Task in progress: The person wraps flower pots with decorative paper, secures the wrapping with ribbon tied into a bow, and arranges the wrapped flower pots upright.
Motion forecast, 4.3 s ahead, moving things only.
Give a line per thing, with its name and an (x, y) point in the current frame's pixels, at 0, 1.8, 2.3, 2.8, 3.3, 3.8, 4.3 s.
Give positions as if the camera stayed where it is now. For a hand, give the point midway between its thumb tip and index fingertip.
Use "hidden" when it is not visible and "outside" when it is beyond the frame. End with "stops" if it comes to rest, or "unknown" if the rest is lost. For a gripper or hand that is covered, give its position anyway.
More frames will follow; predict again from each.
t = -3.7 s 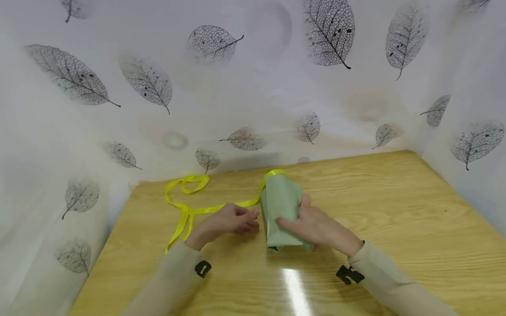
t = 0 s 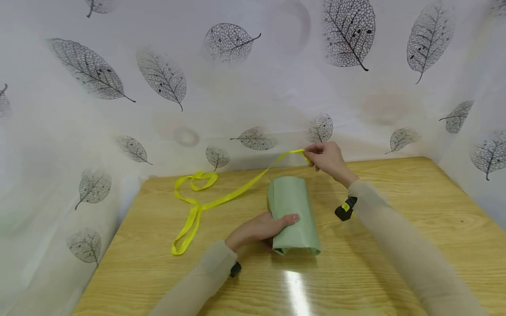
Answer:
flower pot wrapped in green paper: (293, 212) (292, 211) (292, 212) (292, 212) (293, 212) (297, 222) (305, 204)
yellow satin ribbon: (203, 206) hidden hidden (267, 182) stops
left hand: (294, 222) (294, 221) (295, 221) (294, 220) (292, 222) (293, 232) (298, 217)

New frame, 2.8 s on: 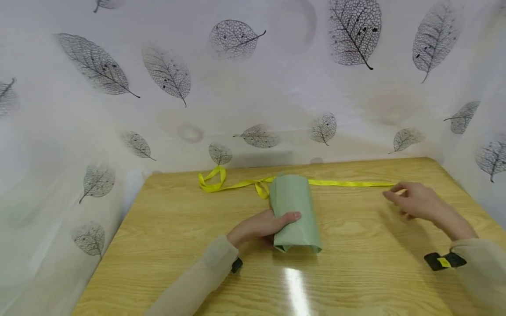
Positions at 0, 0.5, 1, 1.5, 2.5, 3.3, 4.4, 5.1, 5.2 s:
flower pot wrapped in green paper: (294, 210) (295, 210) (298, 220) (307, 203) (300, 183) (297, 203) (288, 193) stops
yellow satin ribbon: (268, 181) (268, 181) (268, 181) (268, 181) (268, 181) (267, 199) (253, 228) stops
left hand: (296, 218) (294, 220) (294, 230) (299, 215) (292, 188) (287, 207) (279, 203) (279, 210) (278, 210)
right hand: (376, 196) (303, 217) (306, 223) (317, 208) (315, 181) (304, 204) (299, 192) (297, 199) (296, 198)

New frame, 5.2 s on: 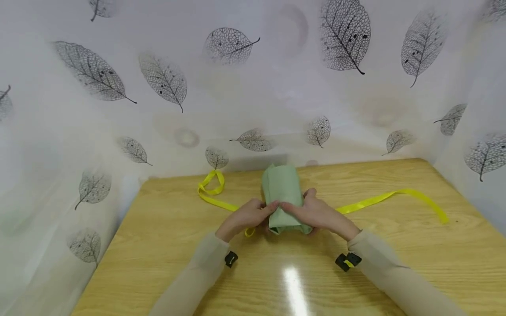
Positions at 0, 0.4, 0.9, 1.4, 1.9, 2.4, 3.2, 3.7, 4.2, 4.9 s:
yellow satin ribbon: (250, 232) (250, 232) (255, 219) (247, 221) (250, 216) (252, 215) (257, 209) (256, 198) stops
left hand: (275, 212) (273, 212) (229, 198) (182, 219) (203, 196) (218, 192) (287, 170) (270, 213) (278, 214) (284, 200)

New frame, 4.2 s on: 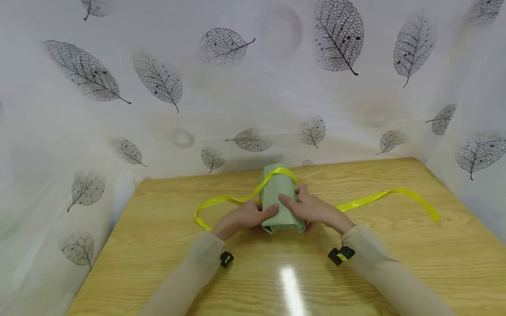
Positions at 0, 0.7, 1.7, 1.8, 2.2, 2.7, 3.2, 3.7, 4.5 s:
yellow satin ribbon: (251, 197) (251, 197) (269, 182) (271, 182) (281, 180) stops
left hand: (274, 213) (280, 200) (279, 208) stops
right hand: (287, 196) (293, 191) (308, 175) (317, 174) (360, 169) (379, 170) (403, 168) (385, 168) (305, 190)

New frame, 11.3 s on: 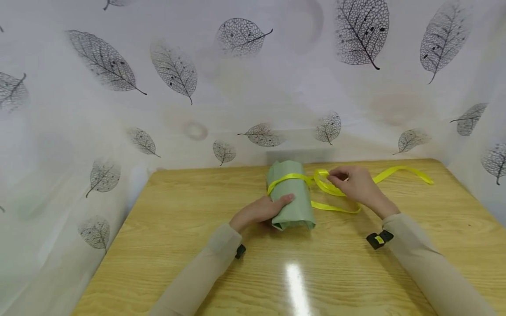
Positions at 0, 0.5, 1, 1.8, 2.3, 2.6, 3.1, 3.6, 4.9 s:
left hand: (289, 205) (289, 205) (288, 201) (288, 205) (279, 206) (277, 208) (276, 208) (257, 190) (196, 206)
right hand: (328, 178) (301, 150) (281, 161) (304, 207) (298, 206) stops

